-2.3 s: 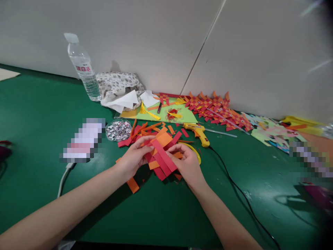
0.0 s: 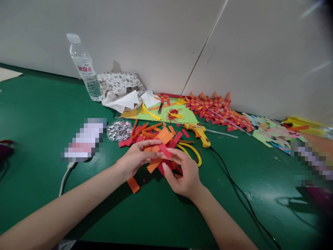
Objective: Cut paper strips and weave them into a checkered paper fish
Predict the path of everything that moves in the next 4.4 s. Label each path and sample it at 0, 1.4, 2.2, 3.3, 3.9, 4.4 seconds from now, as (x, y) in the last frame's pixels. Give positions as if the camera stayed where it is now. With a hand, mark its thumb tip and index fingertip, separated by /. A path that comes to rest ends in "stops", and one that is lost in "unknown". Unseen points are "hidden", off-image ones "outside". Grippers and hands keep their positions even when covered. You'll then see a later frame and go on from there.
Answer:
left hand: (162, 153)/(162, 142) (164, 160)/(165, 145) (166, 159)/(165, 144) (163, 150)/(161, 149) (166, 155)/(165, 155) unknown
right hand: (165, 167)/(168, 149) (175, 147)/(183, 140) (173, 148)/(181, 142) (179, 146)/(177, 138) (174, 148)/(182, 142) (169, 153)/(170, 148)

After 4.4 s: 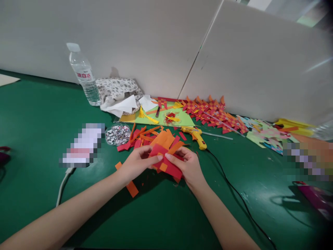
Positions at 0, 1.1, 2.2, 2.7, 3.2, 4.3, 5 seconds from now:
red and orange woven paper piece: (166, 156) (164, 162) (162, 164) (160, 164) (160, 163) (161, 163) (162, 165)
right hand: (166, 156)/(167, 151) (161, 158)/(161, 151) (159, 163)/(158, 159) (159, 162)/(158, 157) (160, 161)/(159, 154) (161, 159)/(161, 151) (160, 160)/(160, 155)

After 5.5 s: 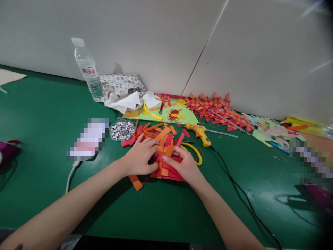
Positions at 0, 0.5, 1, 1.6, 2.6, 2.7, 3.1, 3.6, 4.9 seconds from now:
red and orange woven paper piece: (164, 160) (165, 160) (168, 154) (168, 154) (167, 156) (169, 155) (171, 155) (171, 155) (166, 152)
left hand: (155, 163)/(155, 160) (155, 159)/(157, 154) (159, 152)/(165, 146) (159, 153)/(162, 149) (155, 157)/(165, 148) (157, 155)/(164, 148) (157, 154)/(165, 157) (159, 154)/(164, 159) (163, 150)/(159, 144)
right hand: (163, 157)/(163, 152) (164, 156)/(165, 151) (170, 152)/(175, 144) (168, 152)/(172, 145) (168, 153)/(171, 145) (171, 152)/(173, 143) (173, 150)/(175, 143) (174, 150)/(176, 142) (170, 151)/(176, 143)

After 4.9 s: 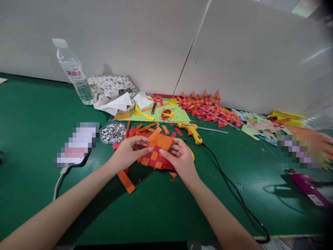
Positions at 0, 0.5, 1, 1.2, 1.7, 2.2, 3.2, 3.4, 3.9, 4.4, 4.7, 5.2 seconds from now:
red and orange woven paper piece: (157, 152) (152, 155) (150, 156) (150, 157) (152, 153) (156, 153) (154, 163) (153, 157) (156, 156) (156, 155) (155, 151) (156, 150)
right hand: (161, 150)/(167, 142) (155, 158)/(159, 147) (156, 157)/(157, 146) (156, 158)/(156, 146) (158, 154)/(162, 144) (162, 150)/(166, 143) (158, 154)/(163, 148) (158, 156)/(162, 146) (164, 149)/(169, 139) (163, 149)/(171, 137) (164, 148)/(173, 135) (168, 145)/(176, 135)

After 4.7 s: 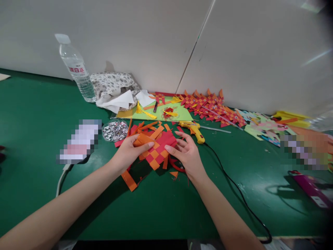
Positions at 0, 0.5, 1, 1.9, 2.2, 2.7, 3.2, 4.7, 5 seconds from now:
red and orange woven paper piece: (157, 149) (159, 148) (158, 147) (164, 152) (163, 154) (163, 155) (164, 155) (163, 149) (163, 150)
left hand: (155, 143)/(154, 141) (156, 144)/(153, 143) (155, 142)/(152, 140) (159, 155)/(156, 146) (159, 154)/(156, 147) (159, 152)/(156, 151) (161, 156)/(156, 144) (156, 158)/(152, 144) (154, 156)/(151, 144)
right hand: (167, 146)/(176, 134) (171, 144)/(179, 134) (165, 148)/(174, 135) (164, 150)/(171, 136) (164, 151)/(170, 138) (164, 151)/(169, 139) (165, 149)/(171, 137) (165, 151)/(172, 134) (165, 150)/(173, 134)

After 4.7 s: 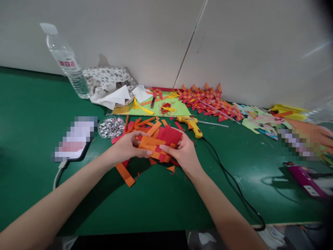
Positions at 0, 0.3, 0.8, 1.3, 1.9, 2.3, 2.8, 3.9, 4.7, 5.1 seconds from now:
red and orange woven paper piece: (160, 144) (160, 145) (161, 141) (156, 141) (151, 141) (151, 141) (154, 139) (160, 157) (155, 152) (152, 149)
left hand: (153, 153)/(149, 139) (151, 151)/(148, 139) (162, 153)/(161, 152) (159, 149)/(157, 139) (155, 141)/(151, 133) (155, 142)/(152, 133) (157, 145)/(155, 139) (160, 159)/(145, 159) (159, 153)/(156, 153) (157, 145)/(157, 143)
right hand: (162, 146)/(169, 129) (162, 145)/(170, 129) (164, 140)/(173, 129) (163, 141)/(171, 131) (165, 140)/(175, 129) (166, 140)/(174, 129) (164, 141)/(173, 130) (161, 147)/(167, 133) (158, 148)/(164, 136) (158, 149)/(164, 136)

